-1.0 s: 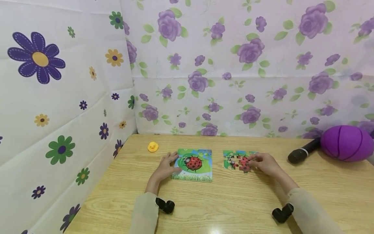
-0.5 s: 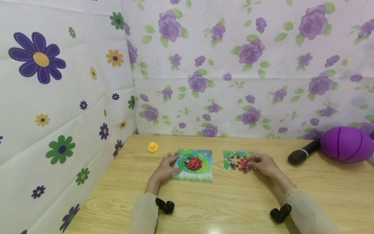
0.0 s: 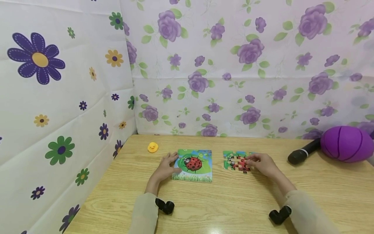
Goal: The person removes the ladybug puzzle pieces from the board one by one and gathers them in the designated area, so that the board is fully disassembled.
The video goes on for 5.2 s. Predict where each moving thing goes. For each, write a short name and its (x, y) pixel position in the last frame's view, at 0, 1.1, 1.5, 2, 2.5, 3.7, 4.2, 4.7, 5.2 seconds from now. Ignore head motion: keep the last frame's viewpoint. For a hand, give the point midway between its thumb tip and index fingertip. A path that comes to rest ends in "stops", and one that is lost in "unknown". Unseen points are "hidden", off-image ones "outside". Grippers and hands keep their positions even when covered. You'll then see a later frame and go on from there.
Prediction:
red and green edge puzzle piece: (205, 164) (205, 164) (205, 164) (205, 164) (205, 164) (205, 164) (204, 163) (204, 161) (216, 151)
right hand: (241, 159) (201, 159) (201, 161) (200, 161) (199, 161) (200, 163) (203, 164) (203, 161) (215, 149)

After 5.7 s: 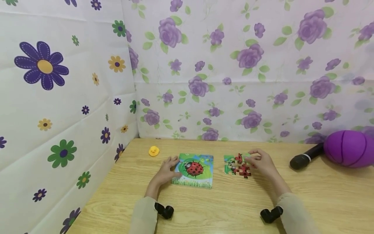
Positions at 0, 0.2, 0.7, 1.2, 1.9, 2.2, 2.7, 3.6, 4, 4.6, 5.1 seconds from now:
red and green edge puzzle piece: (243, 159) (251, 162) (258, 170) stops
right hand: (242, 154) (250, 158) (256, 164) (257, 167) (257, 167) (253, 165) (214, 167) (183, 171) stops

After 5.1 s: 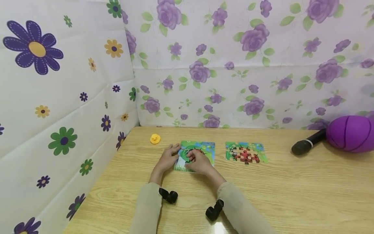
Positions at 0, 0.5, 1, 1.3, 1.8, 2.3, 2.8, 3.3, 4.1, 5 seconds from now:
blue-white grass corner puzzle piece: (181, 165) (182, 163) (183, 162) (184, 162) (187, 160) (206, 158) (229, 163) (232, 166) stops
right hand: (184, 160) (185, 157) (185, 155) (185, 155) (188, 154) (206, 151) (228, 157) (231, 160) (231, 163) (230, 160)

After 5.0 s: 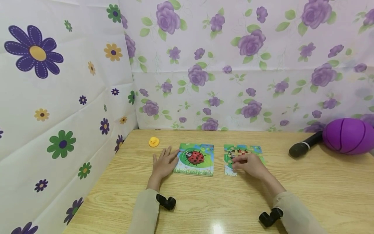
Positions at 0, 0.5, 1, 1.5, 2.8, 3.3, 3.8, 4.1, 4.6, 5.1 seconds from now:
green-white grass edge puzzle piece: (194, 169) (194, 169) (194, 169) (194, 169) (197, 159) (224, 157) (242, 165) (245, 168) (246, 171) (246, 172)
right hand: (228, 162) (209, 162) (189, 164) (192, 165) (200, 153) (225, 152) (243, 159) (247, 162) (248, 166) (248, 168)

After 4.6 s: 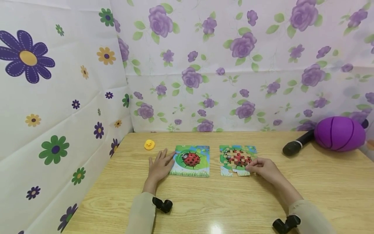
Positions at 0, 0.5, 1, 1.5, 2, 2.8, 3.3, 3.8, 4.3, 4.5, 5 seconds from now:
right hand: (243, 166) (243, 168) (243, 169) (243, 169) (242, 169) (216, 161) (199, 167) (199, 166) (200, 163) (201, 161) (206, 158)

